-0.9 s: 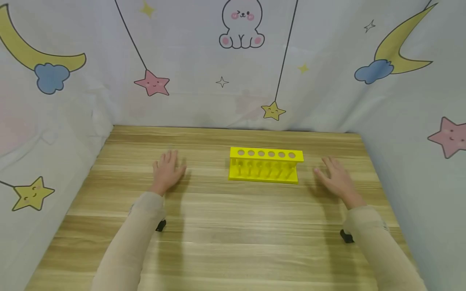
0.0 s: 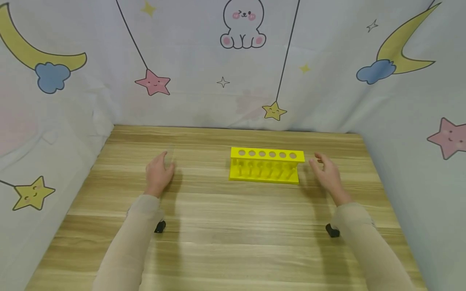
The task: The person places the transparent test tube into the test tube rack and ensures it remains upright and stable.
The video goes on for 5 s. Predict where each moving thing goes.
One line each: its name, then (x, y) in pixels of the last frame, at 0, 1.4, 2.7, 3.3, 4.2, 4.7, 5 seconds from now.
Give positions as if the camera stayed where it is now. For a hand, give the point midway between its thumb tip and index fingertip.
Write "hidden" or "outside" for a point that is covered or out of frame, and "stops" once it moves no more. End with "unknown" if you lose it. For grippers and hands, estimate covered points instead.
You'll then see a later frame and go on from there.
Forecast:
right hand: (307, 156) (294, 150) stops

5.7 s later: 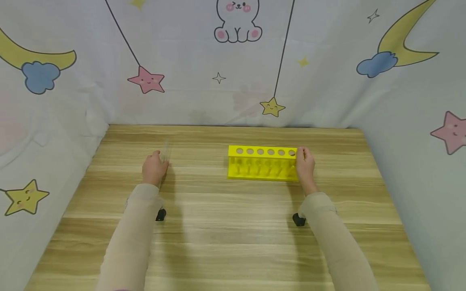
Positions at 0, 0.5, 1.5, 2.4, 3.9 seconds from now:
transparent test tube: (163, 162) (163, 159) (163, 154) (160, 153) (164, 146)
left hand: (161, 157) (162, 153) (161, 148) (159, 144) (164, 140)

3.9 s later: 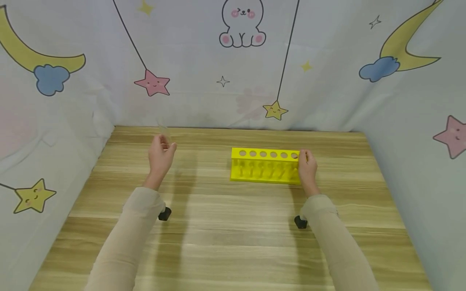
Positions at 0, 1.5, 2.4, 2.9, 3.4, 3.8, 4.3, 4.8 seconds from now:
transparent test tube: (168, 147) (183, 143) (197, 138) (204, 134) (208, 132) (215, 130) (220, 128) (227, 126)
left hand: (169, 142) (185, 139) (201, 134) (207, 130) (211, 128) (217, 125) (222, 123) (228, 121)

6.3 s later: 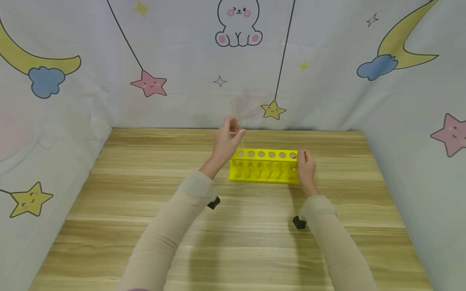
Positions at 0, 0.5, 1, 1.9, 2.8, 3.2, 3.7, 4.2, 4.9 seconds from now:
transparent test tube: (237, 128) (237, 129) (239, 132) (239, 138) (239, 143) (240, 144) (240, 146) stops
left hand: (238, 125) (238, 127) (239, 131) (239, 135) (239, 140) (239, 141) (239, 142) (240, 144) (239, 147)

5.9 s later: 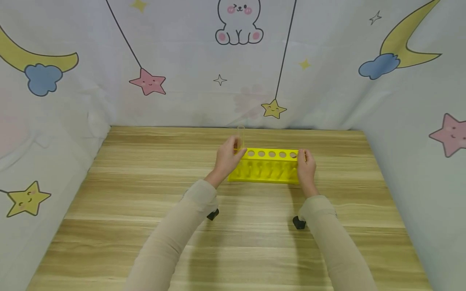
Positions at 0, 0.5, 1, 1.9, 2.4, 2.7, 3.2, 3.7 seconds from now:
left hand: (240, 147) (241, 142) (238, 143) (230, 147) (222, 150) (217, 152) (208, 154) (201, 156)

